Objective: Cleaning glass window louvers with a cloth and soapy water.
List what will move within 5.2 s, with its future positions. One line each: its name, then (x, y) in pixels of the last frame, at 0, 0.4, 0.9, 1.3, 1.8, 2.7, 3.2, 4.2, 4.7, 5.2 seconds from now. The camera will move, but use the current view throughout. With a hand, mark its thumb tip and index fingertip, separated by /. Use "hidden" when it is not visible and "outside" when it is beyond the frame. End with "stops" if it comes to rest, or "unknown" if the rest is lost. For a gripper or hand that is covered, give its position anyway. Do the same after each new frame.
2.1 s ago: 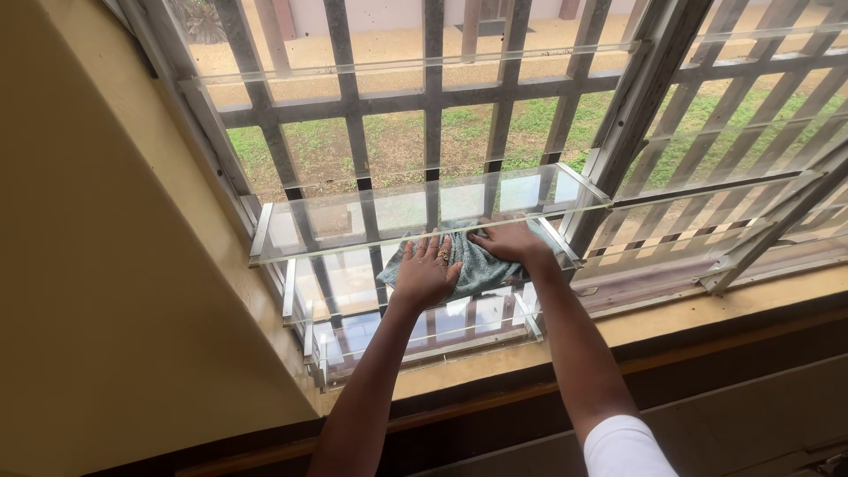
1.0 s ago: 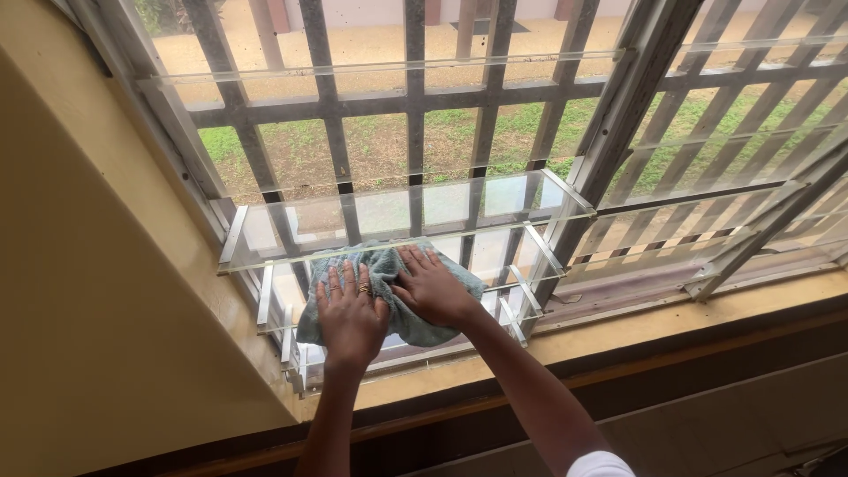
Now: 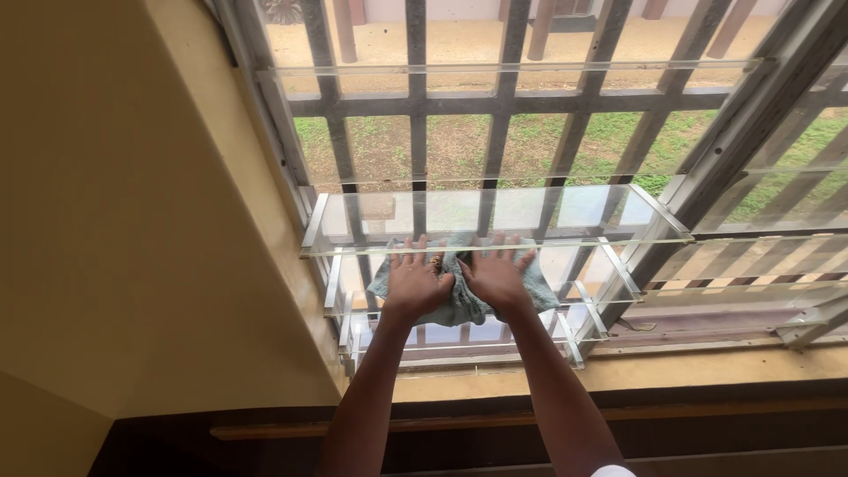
blue-green cleaning cloth: (460, 280) (413, 284) (413, 302) (404, 283) (410, 288) (512, 318) (582, 374) (597, 312) (559, 283) (517, 339)
left hand: (450, 274)/(440, 240) (404, 277)/(380, 250) (405, 305)/(379, 269) (393, 274)/(374, 245) (393, 288)/(372, 262) (512, 344)/(508, 300) (539, 316)/(535, 309) (421, 253)/(417, 267) (415, 256)/(410, 266) (404, 256)/(401, 269)
right hand: (460, 262)/(478, 241) (412, 265)/(425, 242) (414, 296)/(419, 283) (403, 269)/(403, 249) (409, 279)/(409, 261) (531, 340)/(509, 320) (611, 363)/(582, 336) (531, 302)/(532, 283) (512, 275)/(483, 263) (493, 324)/(503, 301)

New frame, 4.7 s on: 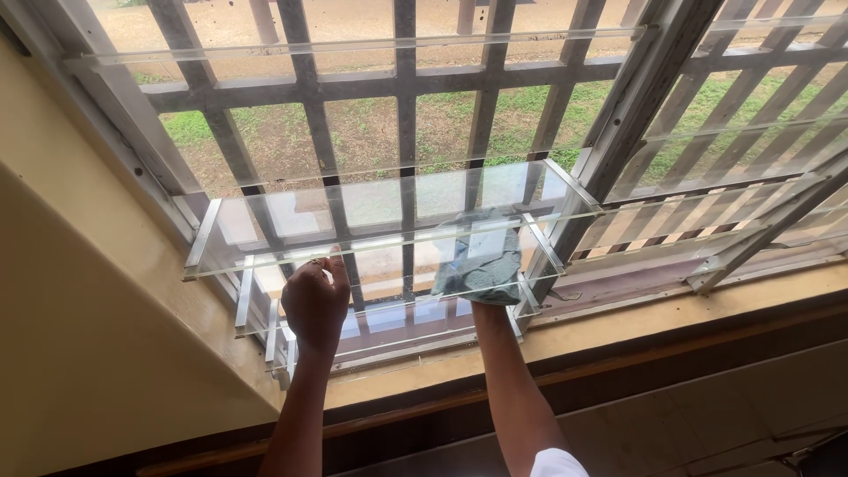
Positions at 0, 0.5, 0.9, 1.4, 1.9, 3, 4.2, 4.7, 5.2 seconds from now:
blue-green cleaning cloth: (480, 262) (450, 322) (496, 290) (410, 274) (392, 320) (329, 307) (309, 295) (320, 325) (343, 339)
left hand: (333, 256)/(332, 267) (322, 258)/(323, 272) (281, 258)/(280, 289) (272, 267)/(282, 280) (269, 268)/(280, 291) (272, 324)/(269, 331) (267, 324)/(266, 328) (261, 338)/(262, 310) (245, 327)/(248, 301)
right hand: (433, 262)/(405, 253) (425, 311)/(433, 287) (479, 270)/(460, 263) (424, 256)/(394, 248) (394, 307)/(374, 287) (338, 282)/(320, 279) (300, 281)/(289, 273) (302, 323)/(290, 312) (328, 333)/(318, 317)

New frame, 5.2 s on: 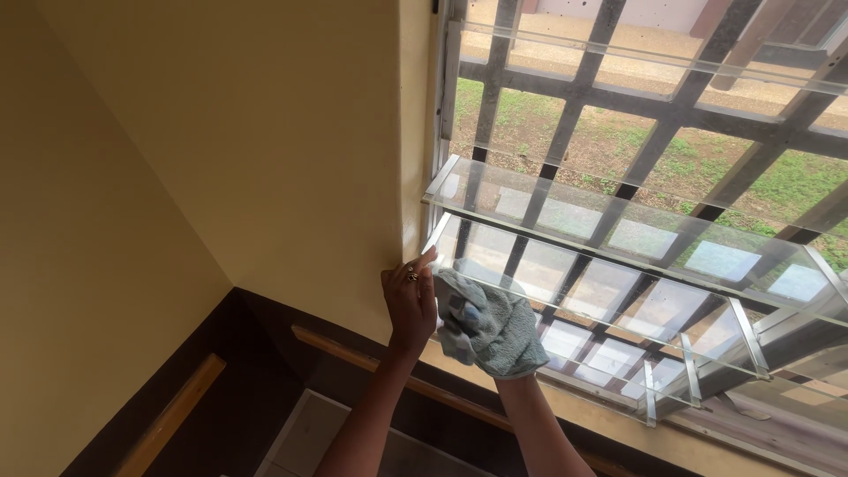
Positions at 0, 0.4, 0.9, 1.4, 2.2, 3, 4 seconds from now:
blue-green cleaning cloth: (488, 326) (523, 356) (532, 334) (523, 338) (545, 347) (565, 356) (589, 324)
left hand: (424, 269)/(434, 250) (446, 270)/(453, 266) (483, 300)/(495, 294) (512, 341)/(523, 311) (500, 289)/(528, 298) (551, 318)/(535, 289) (454, 275)/(465, 270)
right hand: (479, 313)/(475, 295) (505, 327)/(502, 311) (566, 329)/(549, 311) (526, 327)/(548, 295) (594, 396)/(567, 346) (605, 353)/(565, 315) (580, 292)/(604, 285)

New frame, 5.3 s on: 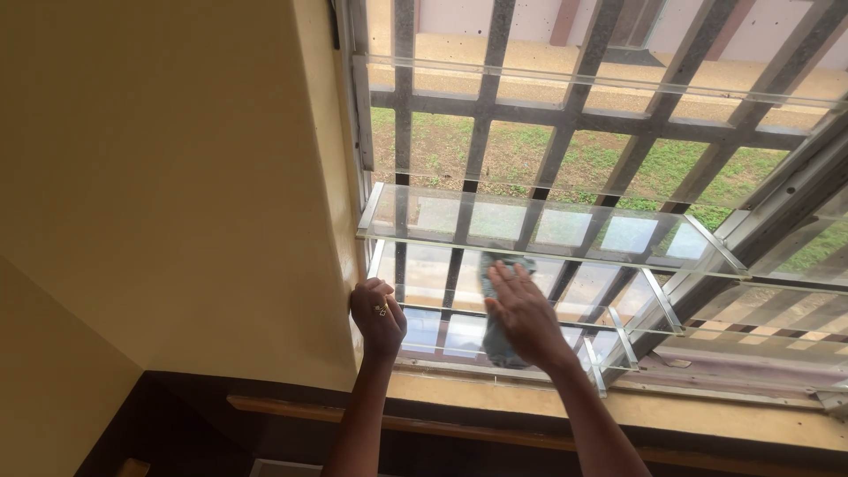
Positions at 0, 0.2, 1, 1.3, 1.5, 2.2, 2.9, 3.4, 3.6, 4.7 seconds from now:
blue-green cleaning cloth: (509, 313) (534, 307) (421, 285) (409, 277) (419, 282) (415, 306) (451, 310) (414, 293) (410, 288) (529, 313)
left hand: (385, 291)/(389, 291) (384, 291)/(388, 290) (386, 289)/(388, 287) (386, 286)/(385, 285) (385, 287)/(382, 284) (364, 304)/(358, 286) (385, 303)/(389, 303) (396, 301)/(388, 300) (397, 301)/(387, 300) (386, 293)/(388, 293)
right hand: (489, 301)/(493, 271) (513, 287)/(524, 259) (386, 263)/(397, 236) (379, 263)/(378, 235) (384, 270)/(377, 243) (397, 312)/(367, 298) (424, 308)/(405, 282) (383, 271)/(371, 243) (378, 266)/(370, 243) (505, 284)/(508, 257)

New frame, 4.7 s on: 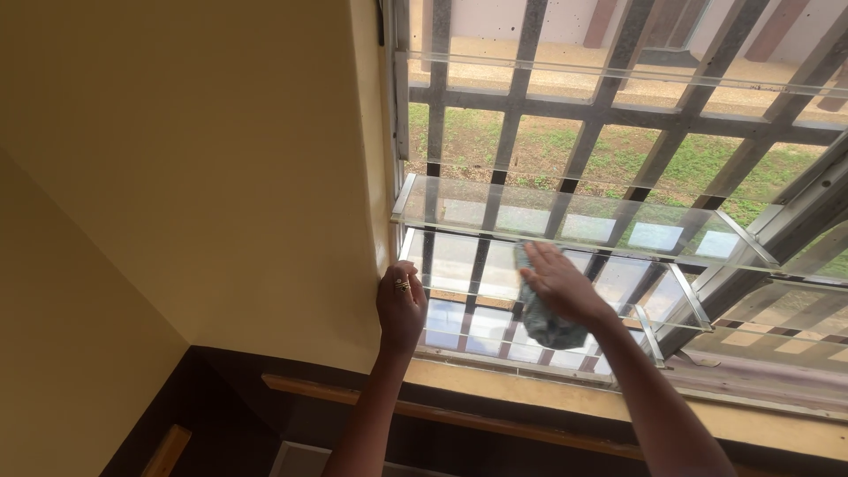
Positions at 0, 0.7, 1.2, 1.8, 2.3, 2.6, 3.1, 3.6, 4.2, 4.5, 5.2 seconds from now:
blue-green cleaning cloth: (550, 299) (473, 285) (485, 286) (615, 300) (536, 301) (492, 296) (561, 308) (643, 322) (646, 305) (643, 316) (639, 329)
left hand: (410, 272)/(411, 271) (409, 276)/(410, 276) (406, 275)/(407, 281) (406, 275)/(408, 280) (416, 258)/(417, 256) (411, 250)/(407, 250) stops
right hand: (526, 270)/(530, 244) (449, 250)/(468, 236) (453, 260)/(458, 234) (590, 265)/(596, 245) (509, 263)/(529, 246) (458, 269)/(471, 244) (530, 270)/(536, 245) (628, 293)/(654, 275) (625, 267)/(642, 258) (626, 276)/(653, 260) (645, 309)/(664, 298)

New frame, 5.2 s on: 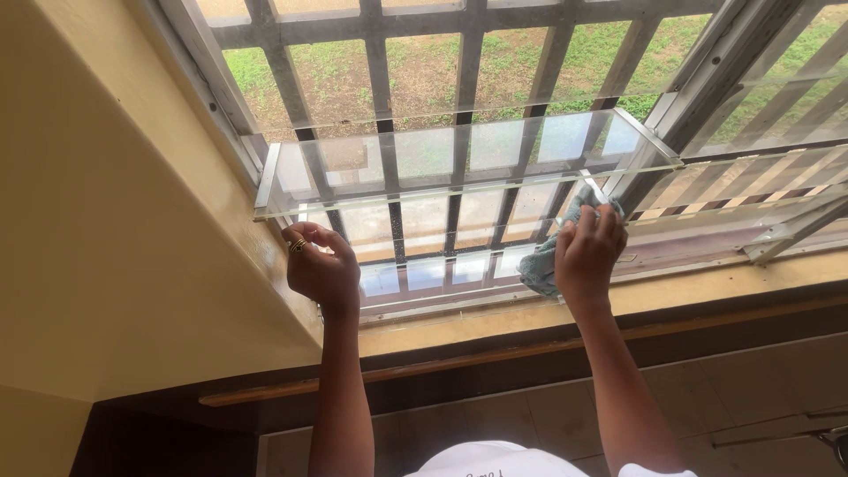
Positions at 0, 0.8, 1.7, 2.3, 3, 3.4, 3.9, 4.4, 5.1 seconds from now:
blue-green cleaning cloth: (567, 244) (590, 275) (593, 264) (575, 229) (601, 256) (576, 235) (525, 236) (548, 271) (511, 238)
left hand: (317, 230)/(313, 232) (320, 224)/(315, 225) (447, 201)/(441, 213) (449, 204)/(441, 220) (447, 203)/(440, 220) (450, 204)/(443, 224) (448, 205)/(437, 226) (420, 206)/(417, 226) (324, 223)/(328, 242)
right hand: (569, 224)/(584, 208) (625, 271)/(611, 270) (551, 236)/(580, 221) (541, 204)/(564, 191) (558, 226)/(575, 219) (541, 210)/(565, 195) (491, 217)/(507, 217) (506, 256)/(520, 226) (479, 223)/(497, 216)

